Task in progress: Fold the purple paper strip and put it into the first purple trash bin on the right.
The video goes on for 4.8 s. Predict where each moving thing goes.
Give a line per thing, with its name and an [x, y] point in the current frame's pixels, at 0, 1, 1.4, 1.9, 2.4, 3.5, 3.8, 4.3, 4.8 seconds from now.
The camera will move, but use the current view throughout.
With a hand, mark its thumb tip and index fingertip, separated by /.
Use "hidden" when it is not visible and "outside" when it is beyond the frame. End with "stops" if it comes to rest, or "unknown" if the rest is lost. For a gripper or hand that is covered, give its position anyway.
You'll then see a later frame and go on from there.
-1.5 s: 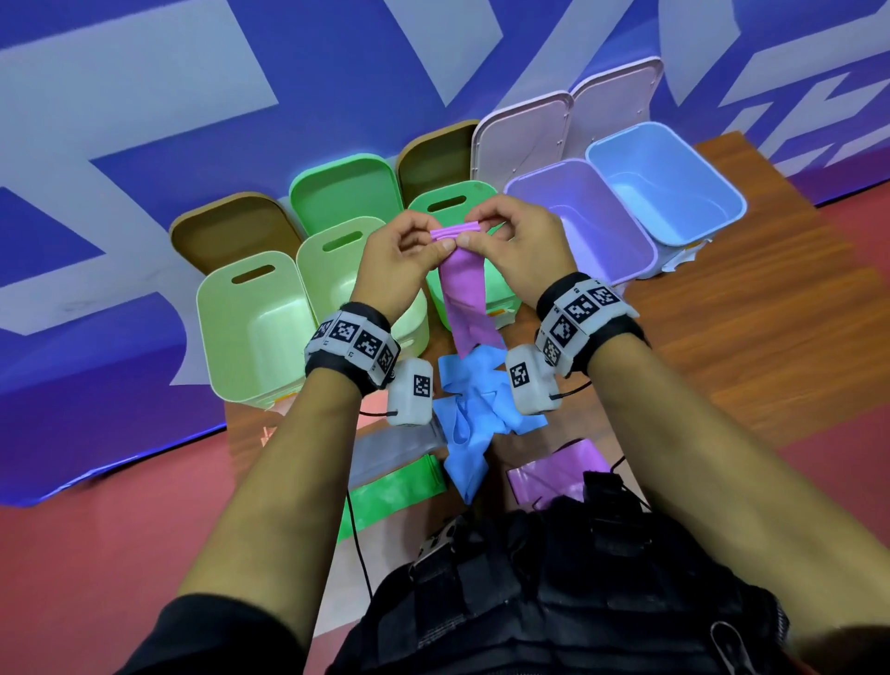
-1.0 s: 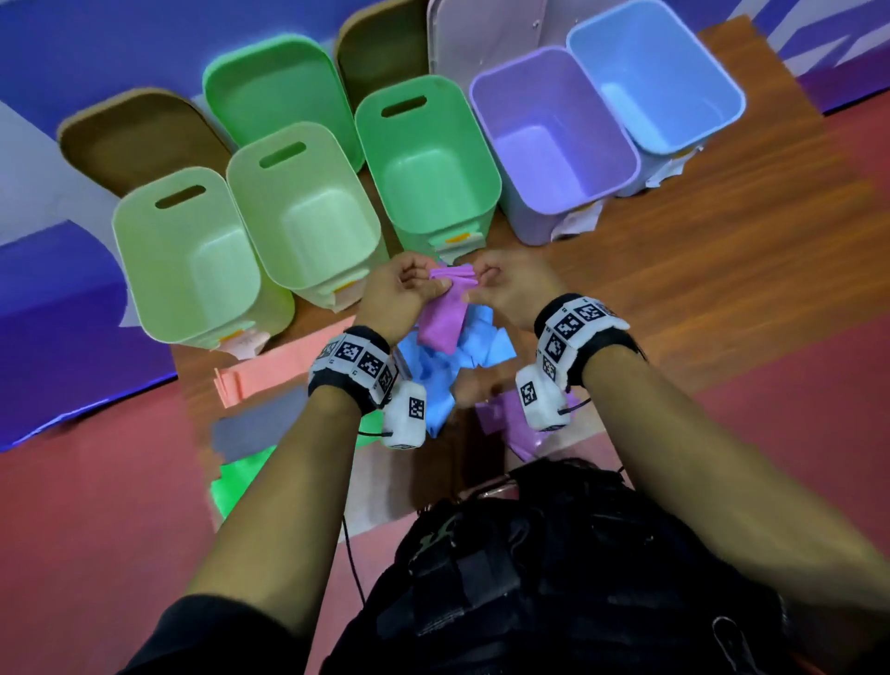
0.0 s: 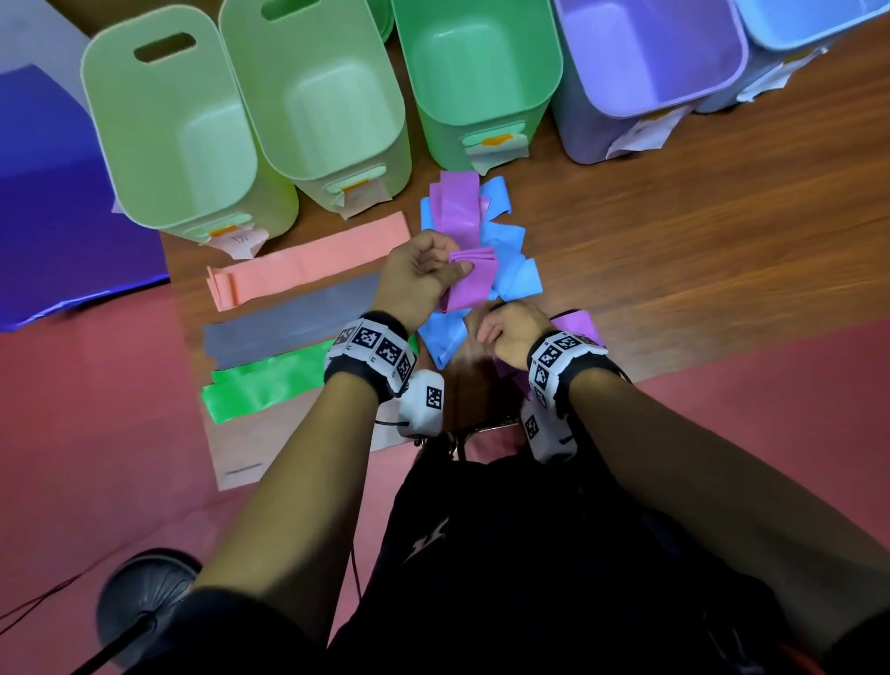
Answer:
bunch of purple paper strips: [464, 244] [422, 112] [427, 49] [470, 10] outside outside outside outside outside
single purple paper strip: [556, 338] [392, 185] hidden hidden hidden hidden hidden hidden hidden
left hand: [466, 269]/[457, 259] [404, 28]/[383, 0] outside outside outside outside outside outside outside
right hand: [499, 344]/[480, 349] [468, 87]/[468, 51] outside outside outside outside outside outside outside

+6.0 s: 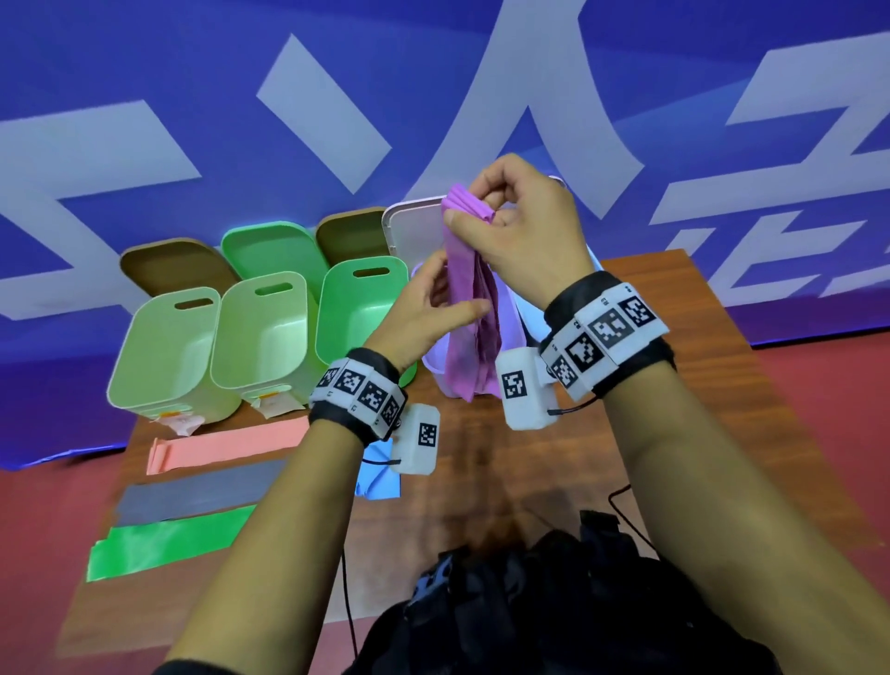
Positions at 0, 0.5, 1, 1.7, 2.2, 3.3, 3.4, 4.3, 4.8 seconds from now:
bunch of purple paper strips: [470, 295] [474, 311] [476, 356] [481, 395] [498, 412] [475, 428] [476, 428] [480, 422] [487, 420]
left hand: [490, 310]/[479, 264] [495, 339]/[482, 309] [472, 355]/[471, 354] [487, 387]/[490, 379] [495, 399]/[473, 409] [455, 419]/[453, 406] [453, 419]/[452, 406] [445, 432]/[450, 423] [442, 431]/[454, 425]
right hand: [452, 212]/[476, 203] [480, 227]/[499, 223] [530, 298]/[533, 290] [511, 367]/[486, 367] [513, 389]/[521, 397] [511, 403]/[512, 411] [511, 404]/[513, 410] [526, 413]/[512, 405] [538, 413]/[527, 405]

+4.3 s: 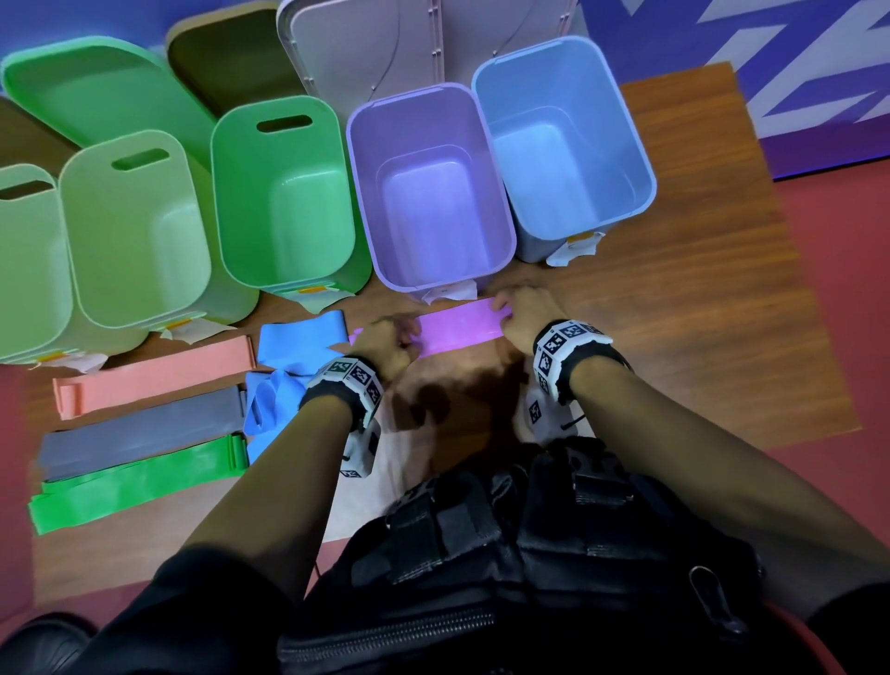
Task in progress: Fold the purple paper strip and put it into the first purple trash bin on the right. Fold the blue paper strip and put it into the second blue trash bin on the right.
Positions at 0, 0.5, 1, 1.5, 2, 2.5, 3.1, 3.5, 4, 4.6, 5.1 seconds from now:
bunch of purple paper strips: [456, 327] [464, 327] [455, 326] [447, 337] [432, 344] stops
blue paper strip: [273, 402] [273, 402] [273, 402] [273, 402] [273, 402] [242, 415] [239, 425] [246, 428] stops
left hand: [415, 347]/[420, 336] [411, 349]/[425, 338] [414, 347]/[422, 335] [389, 365]/[385, 354] [285, 390]/[294, 373] [269, 382]/[274, 372] [279, 385]/[279, 385] [268, 390]/[279, 382] [268, 386]/[275, 386] [269, 391]/[290, 384] [284, 382]/[291, 380]
right hand: [512, 320]/[494, 309] [526, 321]/[512, 307] [499, 331]/[489, 316] [456, 348]/[449, 337] [355, 372]/[347, 362] [333, 378]/[326, 376] [321, 383]/[319, 391] [315, 390]/[312, 380] [323, 380]/[313, 383] [334, 390]/[324, 390] [339, 368]/[321, 376]

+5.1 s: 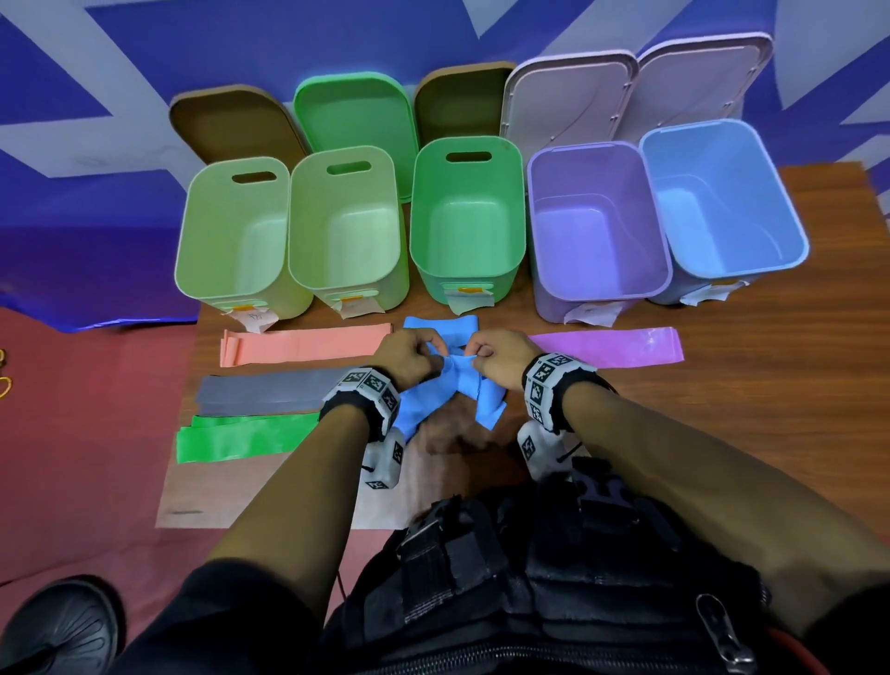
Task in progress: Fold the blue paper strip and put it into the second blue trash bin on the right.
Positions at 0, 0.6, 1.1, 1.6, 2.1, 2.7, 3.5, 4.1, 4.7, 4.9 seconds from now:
blue paper strip: [448, 379] [534, 370] [636, 350] [680, 334] [690, 319] [694, 308] [694, 309] [708, 310] [730, 291] [729, 290]
left hand: [435, 362]/[445, 361] [482, 311]/[491, 323] [526, 296]/[560, 269] [561, 253]/[591, 227] [574, 204]/[584, 193] [570, 227]/[589, 199] [585, 215]/[598, 201] [588, 207]/[598, 193] [601, 170]/[595, 163] [598, 170]/[594, 162]
right hand: [485, 360]/[468, 363] [526, 320]/[517, 319] [586, 274]/[577, 273] [610, 243]/[600, 242] [618, 230]/[612, 228] [624, 211]/[626, 189] [617, 213]/[613, 185] [620, 208]/[628, 195] [637, 179]/[651, 173] [638, 181]/[648, 172]

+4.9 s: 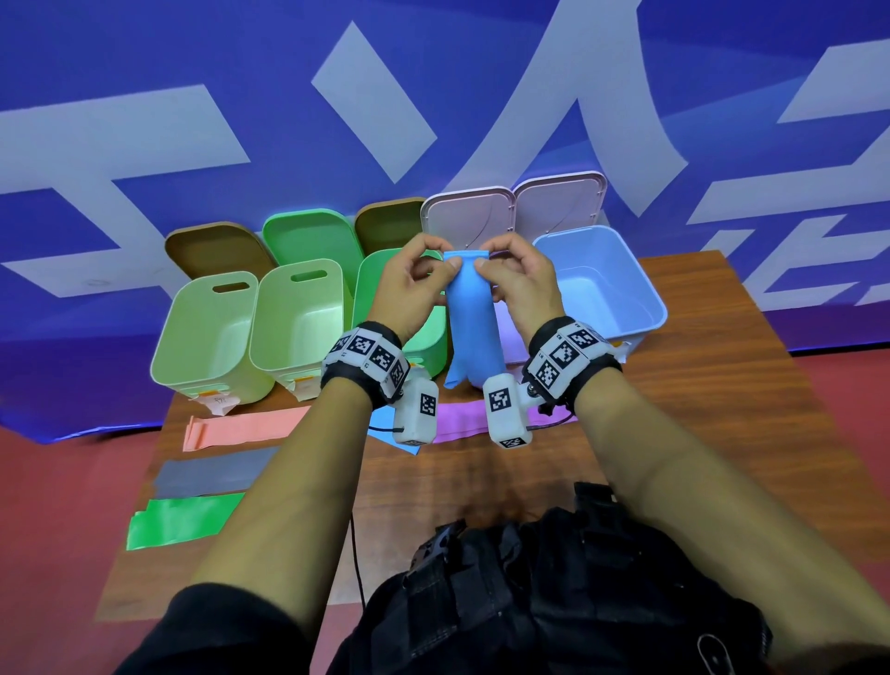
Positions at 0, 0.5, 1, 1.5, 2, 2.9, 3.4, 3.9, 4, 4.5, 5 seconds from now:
blue paper strip: [473, 319] [464, 340] [442, 376] [435, 410] [437, 421] [432, 415] [438, 373] [480, 338] [485, 336] [498, 318] [491, 299]
blue paper strip: [387, 429] [387, 429] [387, 429] [387, 429] [349, 345] [317, 327] [270, 293] [362, 345] [384, 356] [435, 331] [458, 300]
left hand: [454, 262]/[451, 257] [446, 293]/[444, 290] [417, 339]/[417, 333] [395, 390]/[401, 390] [415, 415]/[408, 405] [406, 390]/[406, 394] [407, 356]/[412, 355] [435, 312]/[439, 313] [439, 303]/[443, 303] [438, 257]/[445, 259] [460, 227]/[467, 224]
right hand: [483, 267]/[484, 261] [460, 291]/[464, 291] [432, 335]/[433, 335] [419, 379]/[420, 374] [432, 402]/[427, 400] [415, 392]/[405, 388] [430, 332]/[427, 331] [486, 290]/[484, 299] [492, 285]/[490, 292] [511, 257]/[505, 258] [498, 239]/[501, 224]

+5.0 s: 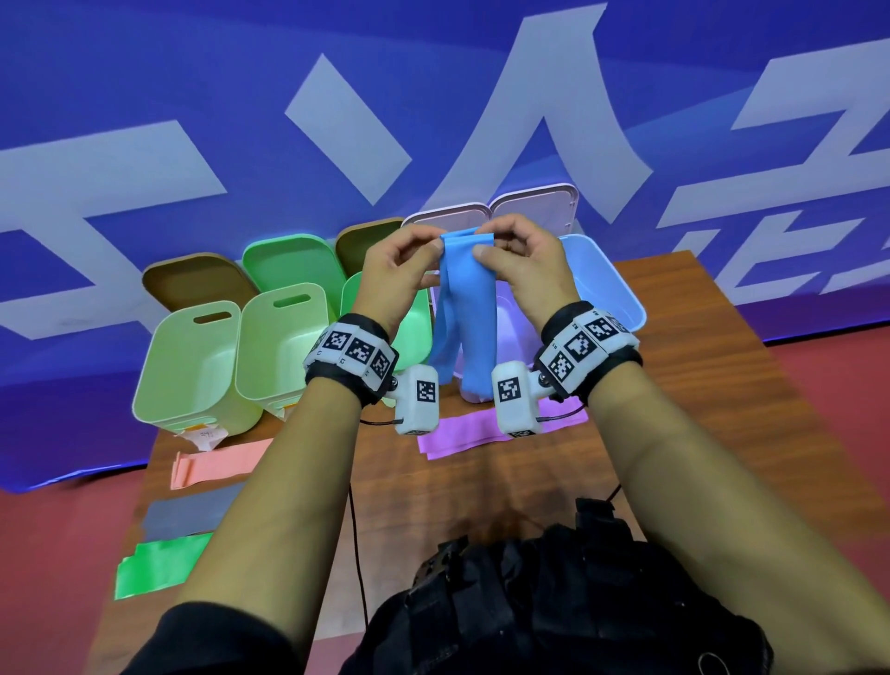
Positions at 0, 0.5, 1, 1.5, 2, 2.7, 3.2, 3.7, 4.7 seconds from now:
blue paper strip: [476, 315] [475, 307] [472, 299] [472, 301] [470, 289] [468, 287] [474, 287] [482, 318] [507, 408]
blue paper strip: [446, 323] [444, 316] [449, 315] [456, 311] [466, 293] [468, 292] [474, 293] [486, 323] [512, 407]
left hand: [440, 246]/[447, 243] [436, 238]/[444, 234] [438, 238]/[447, 227] [439, 235]/[448, 237] [442, 214]/[450, 215] [443, 215]/[456, 214] [460, 267]/[476, 257] [480, 307]/[480, 315] [510, 391]/[505, 395]
right hand: [478, 256]/[481, 241] [478, 247]/[478, 227] [473, 241]/[476, 223] [475, 240]/[479, 219] [476, 218]/[485, 209] [459, 226]/[471, 225] [466, 221]/[477, 221] [506, 265]/[515, 250] [538, 381]/[527, 387]

